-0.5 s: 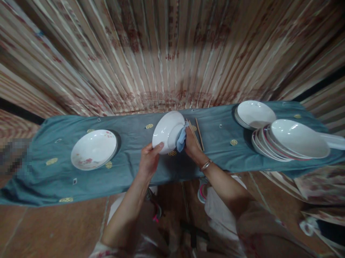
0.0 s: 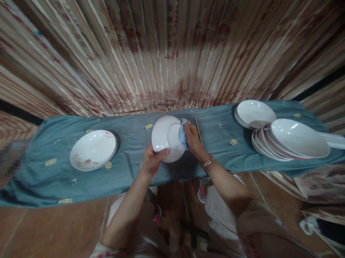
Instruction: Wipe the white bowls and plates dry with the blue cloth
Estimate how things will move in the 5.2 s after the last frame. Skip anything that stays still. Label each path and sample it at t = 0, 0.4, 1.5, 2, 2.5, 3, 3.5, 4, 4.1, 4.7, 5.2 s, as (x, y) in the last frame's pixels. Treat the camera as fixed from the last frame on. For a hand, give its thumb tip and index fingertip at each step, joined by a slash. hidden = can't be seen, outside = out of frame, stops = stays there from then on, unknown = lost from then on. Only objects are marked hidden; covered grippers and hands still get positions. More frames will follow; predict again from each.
white bowl: (169, 138) (173, 147) (171, 143) (165, 139) (162, 140) (171, 148) (170, 144) (172, 148) (172, 146) (166, 141) (168, 136)
blue cloth: (183, 134) (183, 132) (181, 133) (181, 133) (181, 133) (182, 133) (173, 134) (170, 138) (174, 137) (179, 138) (184, 137)
left hand: (172, 151)/(165, 138) (167, 148)/(166, 142) (171, 149)/(170, 139) (165, 144)/(162, 134) (160, 144)/(155, 134) (164, 148)/(163, 150) (172, 150)/(170, 147) (175, 152)/(172, 153) (176, 152)/(173, 153) (168, 148)/(167, 147) (173, 147)/(170, 143)

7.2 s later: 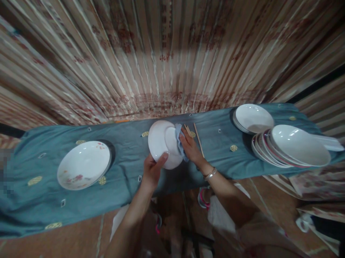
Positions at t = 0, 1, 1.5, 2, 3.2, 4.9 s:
white bowl: (165, 144) (158, 139) (167, 144) (161, 142) (168, 144) (180, 153)
blue cloth: (180, 142) (163, 150) (172, 144) (171, 145) (177, 146) (188, 145)
left hand: (167, 154)/(165, 146) (163, 149)/(159, 142) (169, 153)/(168, 153) (166, 151)/(163, 144) (171, 154)/(170, 149) (186, 166)/(184, 162)
right hand: (179, 135)/(177, 126) (167, 158)/(162, 140) (173, 147)/(169, 131) (172, 147)/(170, 133) (177, 142)/(174, 126) (187, 129)/(178, 126)

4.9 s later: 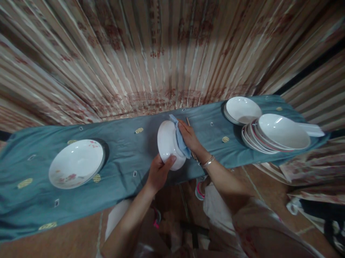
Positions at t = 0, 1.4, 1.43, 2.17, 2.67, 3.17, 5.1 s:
white bowl: (171, 145) (160, 129) (161, 129) (180, 129) (235, 101) (244, 101) (248, 110)
blue cloth: (180, 138) (172, 160) (174, 160) (189, 158) (218, 127) (225, 119) hidden
left hand: (177, 156)/(176, 154) (164, 148)/(166, 140) (164, 149)/(166, 139) (172, 146)/(177, 133) (183, 148)/(183, 133) (182, 150)/(184, 136) (140, 150)/(131, 136)
right hand: (178, 122)/(170, 120) (166, 141)/(167, 152) (168, 140)/(169, 150) (184, 140)/(184, 146) (224, 115)/(225, 120) (231, 109)/(232, 113) unknown

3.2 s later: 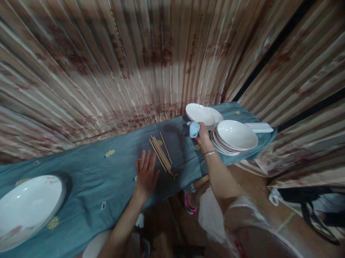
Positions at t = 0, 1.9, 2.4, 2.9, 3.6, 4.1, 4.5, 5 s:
white bowl: (200, 115) (208, 120) stops
blue cloth: (194, 130) hidden (151, 156) (147, 159) (142, 162) (136, 179) (146, 178) (151, 175)
white bowl with red flowers: (26, 211) (26, 211) (22, 215) (23, 214) (25, 216) (91, 183) (111, 172) (112, 173)
left hand: (156, 168)/(155, 154) (108, 178)/(97, 164) (60, 207)/(61, 201) (59, 211)/(63, 206) (62, 213)/(68, 202) (110, 196)/(117, 188) (128, 187)/(114, 171) (104, 181)/(107, 174)

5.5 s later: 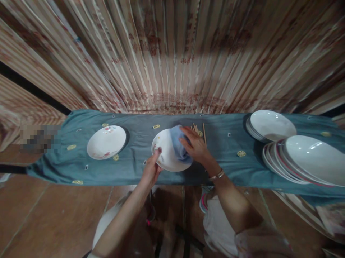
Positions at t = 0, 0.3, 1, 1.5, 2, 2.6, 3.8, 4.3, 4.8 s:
blue cloth: (180, 142) (180, 138) (168, 138) (180, 132) (180, 140) (166, 144) (180, 144) (168, 154) (164, 136)
white bowl with red flowers: (172, 150) (174, 145) (186, 141) (183, 140) (170, 135) (179, 142) (171, 138) (169, 137) (179, 144)
left hand: (160, 149)/(164, 149) (163, 145)/(168, 147) (172, 141)/(174, 146) (172, 141)/(177, 146) (162, 139)/(166, 141) (168, 142)/(171, 147) (161, 140)/(166, 144) (159, 141)/(162, 148) (165, 144)/(167, 151)
right hand: (181, 138)/(179, 129) (181, 142)/(178, 133) (173, 148)/(165, 142) (184, 138)/(177, 131) (182, 144)/(178, 143) (169, 150)/(163, 146) (181, 145)/(180, 143) (167, 156)/(164, 154) (167, 151)/(160, 139)

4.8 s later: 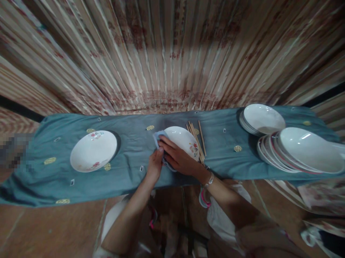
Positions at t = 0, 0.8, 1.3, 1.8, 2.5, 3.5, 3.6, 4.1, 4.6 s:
blue cloth: (161, 139) (179, 135) (177, 144) (167, 157) (174, 146) (161, 138) (163, 136) (181, 138) (179, 143)
white bowl with red flowers: (179, 148) (171, 143) (167, 141) (167, 138) (168, 140) (180, 150) (182, 151) (175, 146) (163, 137)
left hand: (162, 147)/(165, 154) (159, 146)/(164, 148) (157, 144)/(161, 145) (156, 144)/(159, 147) (157, 144)/(161, 147) (161, 148)/(164, 155) (163, 149)/(166, 157) (164, 149)/(167, 151) (160, 147)/(158, 142)
right hand: (166, 156)/(156, 143) (179, 141)/(177, 134) (177, 145)/(176, 145) (166, 157)/(162, 155) (173, 149)/(170, 147) (166, 156)/(154, 145) (167, 154)/(156, 142) (183, 138)/(181, 126) (182, 139)/(181, 134)

